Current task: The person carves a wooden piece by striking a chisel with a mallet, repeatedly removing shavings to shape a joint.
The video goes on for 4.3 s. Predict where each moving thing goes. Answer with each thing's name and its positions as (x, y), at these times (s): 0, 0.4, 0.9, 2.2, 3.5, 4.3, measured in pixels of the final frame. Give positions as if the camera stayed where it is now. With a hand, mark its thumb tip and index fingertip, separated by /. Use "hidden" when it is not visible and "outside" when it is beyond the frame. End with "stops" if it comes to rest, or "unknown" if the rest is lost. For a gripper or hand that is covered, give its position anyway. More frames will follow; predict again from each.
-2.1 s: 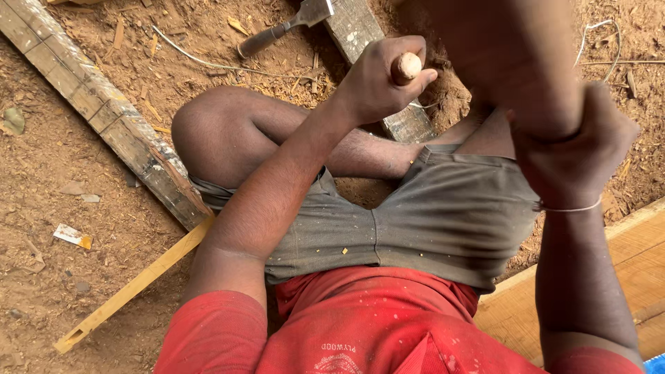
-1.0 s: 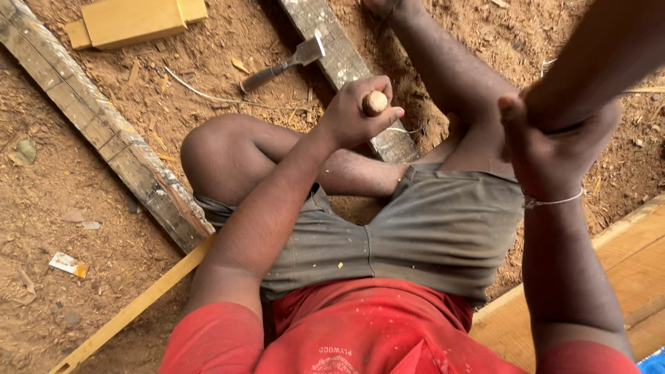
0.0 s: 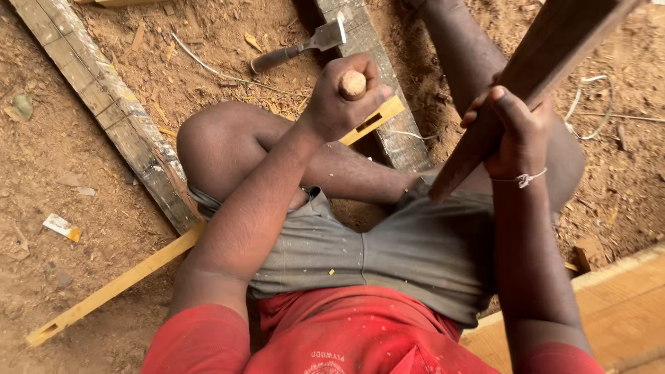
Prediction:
wooden mallet: (535, 73) (512, 69) (513, 83) (389, 75) (484, 71) (537, 81)
chisel with round wooden handle: (352, 86) (360, 77) (370, 82) (380, 116) (353, 66) (361, 81)
left hand: (386, 90)/(365, 92) (397, 82)/(373, 83) (404, 89)/(382, 90) (404, 122)/(401, 108) (390, 71)/(369, 70) (387, 95)/(368, 97)
right hand: (497, 93)/(500, 78) (500, 89)/(485, 93) (496, 85)/(493, 84) (416, 114)/(440, 89) (464, 98)/(461, 94) (469, 113)/(508, 69)

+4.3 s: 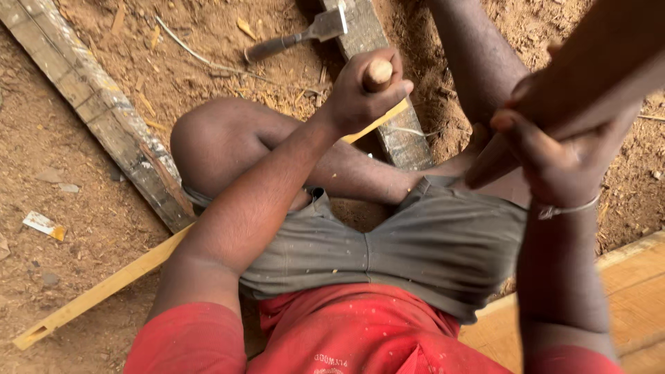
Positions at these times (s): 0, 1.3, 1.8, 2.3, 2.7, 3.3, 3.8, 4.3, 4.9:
wooden mallet: (582, 78) (405, 101) (463, 75) (443, 86) (433, 87) (504, 54) (421, 64) (403, 81) (382, 86)
chisel with round wooden handle: (377, 75) hidden (379, 117) (369, 67) (378, 59) (364, 65) (369, 103) (361, 104) (364, 115)
left hand: (405, 90)/(384, 92) (387, 131)/(388, 114) (401, 122)/(388, 117) (407, 73)/(384, 74) (412, 65)/(392, 59) (401, 77)/(381, 77) (397, 105)/(391, 89) (389, 114)/(385, 101) (377, 129)/(377, 117)
right hand: (504, 111)/(548, 64) (444, 116)/(451, 81) (441, 111)/(440, 113) (430, 118)/(430, 117) (425, 117)/(426, 116) (475, 135)/(458, 84) (481, 102)/(491, 43) (441, 143)/(457, 87) (412, 159)/(420, 107)

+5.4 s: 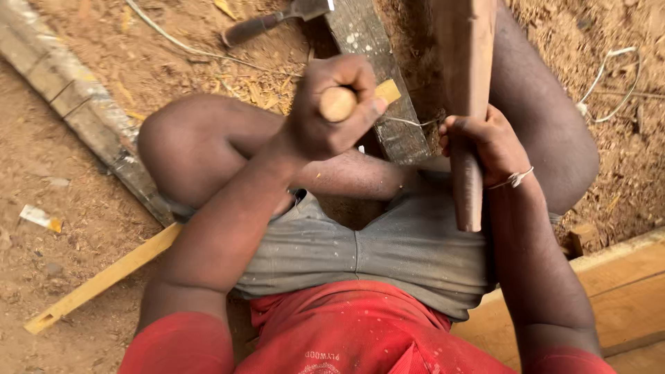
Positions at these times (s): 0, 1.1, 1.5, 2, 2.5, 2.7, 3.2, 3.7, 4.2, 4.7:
wooden mallet: (465, 78) (416, 77) (396, 86) (437, 96) (425, 99) stops
chisel with round wooden handle: (338, 104) (364, 116) (356, 110) (342, 114) (348, 112) (346, 119) (343, 125) (342, 122) stops
left hand: (379, 102)/(353, 108) (390, 127)/(376, 124) (381, 123)/(374, 118) (371, 116)/(363, 99) (380, 120)/(368, 109) (382, 130)/(367, 124) (381, 133)/(359, 133) (380, 128)/(361, 128) (377, 124)/(358, 126) (376, 122)/(357, 123)
right hand: (450, 123)/(451, 112) (455, 157)/(477, 127) (422, 172)/(440, 114) (420, 125)/(424, 118) (410, 120)/(417, 116) (410, 120)/(417, 117) (411, 120)/(418, 112) stops

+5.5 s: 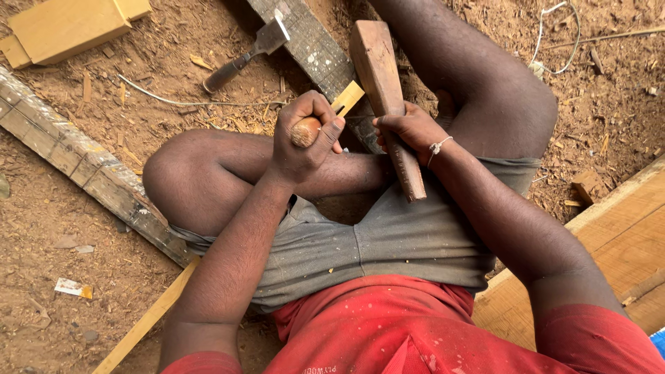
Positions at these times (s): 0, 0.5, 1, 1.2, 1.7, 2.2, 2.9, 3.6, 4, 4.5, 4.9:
wooden mallet: (384, 99) (438, 79) (354, 121) (547, 54) (367, 50) outside (368, 92) (381, 53) (554, 77) (465, 78) (459, 28)
chisel with round wooden handle: (308, 131) (307, 118) (324, 118) (331, 117) (340, 101) (345, 103) hidden hidden (344, 102) (356, 85) (293, 49)
left hand: (342, 117)/(329, 128) (342, 111)/(330, 121) (351, 116)/(340, 118) (358, 124)/(344, 126) (365, 116)/(351, 119) (363, 115)/(351, 116) (360, 124)/(345, 125) (373, 110)/(365, 107) (359, 121)/(350, 116) (371, 100)/(357, 101) (324, 56)/(316, 41)
right hand: (375, 122)/(383, 111) (398, 136)/(412, 100) (417, 113)/(418, 90) (452, 124)/(469, 109) (435, 98)/(441, 95) (492, 68)/(485, 79) (460, 81)/(460, 94) (455, 75)/(477, 62) (526, 58)/(544, 58) (434, 141)/(449, 116) (457, 94)/(459, 92)

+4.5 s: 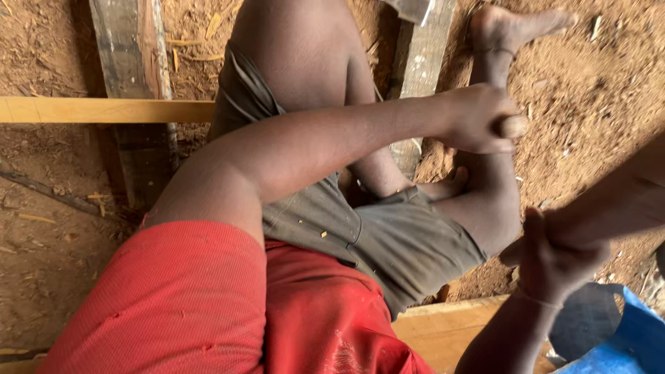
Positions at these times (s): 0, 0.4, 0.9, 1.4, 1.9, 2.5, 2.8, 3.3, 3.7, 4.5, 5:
wooden mallet: (608, 203) (550, 160) (529, 156) (528, 152) (624, 226) (650, 234) (541, 106) (613, 231) (600, 194) (512, 133) (502, 129)
chisel with round wooden handle: (509, 127) (520, 58) (467, 87) (454, 89) (482, 89) (483, 104) (478, 98) (485, 106) (494, 109) (487, 133) (511, 67)
left hand: (504, 146)/(492, 134) (541, 92)/(534, 75) (539, 74)/(502, 80) (531, 59)/(489, 71) (498, 120)/(476, 106) (477, 133)/(476, 121) (475, 134)/(474, 124) (476, 133)/(478, 124) (481, 137)/(483, 126) (479, 150)/(477, 140) (528, 92)/(521, 70)
right hand: (525, 211)/(559, 209) (507, 190)/(501, 188) (503, 186)/(492, 186) (494, 184)/(487, 183) (644, 209)/(650, 203) (598, 192)/(619, 199) (555, 183)/(575, 189) (634, 209)/(632, 205) (551, 192)/(585, 194) (475, 160)/(471, 162) (468, 156)/(465, 158)

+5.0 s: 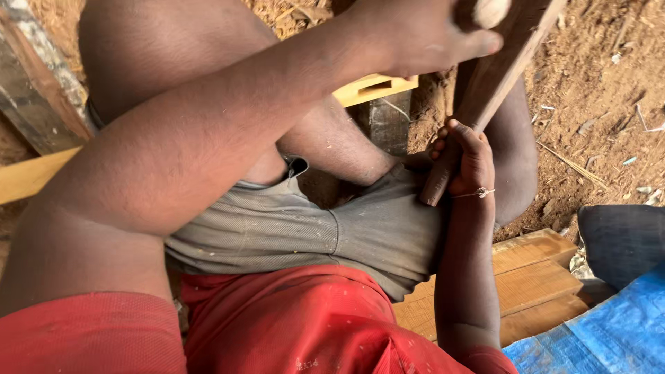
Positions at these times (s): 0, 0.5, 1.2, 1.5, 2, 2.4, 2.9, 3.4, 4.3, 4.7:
wooden mallet: (494, 83) (541, 80) (610, 259) (604, 275) (478, 66) (635, 181) (496, 94) (469, 140) (582, 277) (574, 319)
chisel with round wooden handle: (483, 12) (484, 29) (474, 55) (472, 65) (461, 71) (453, 76) (475, 70) (504, 63) (494, 44) (492, 68)
left hand: (508, 48)/(499, 11) (509, 70)/(489, 59) (489, 94)/(464, 84) (484, 100)/(460, 85) (452, 110)/(454, 100) (457, 113)/(447, 97) (460, 115)/(461, 91) (510, 101)/(519, 64) (517, 91)/(492, 68) (499, 114)/(484, 88)
right hand: (454, 124)/(452, 125) (463, 145)/(465, 135) outside outside (550, 171)/(562, 167) (545, 179)/(565, 185) (516, 188)/(544, 185) (440, 164)/(438, 163) (589, 269)/(611, 256) (644, 353)/(624, 320)

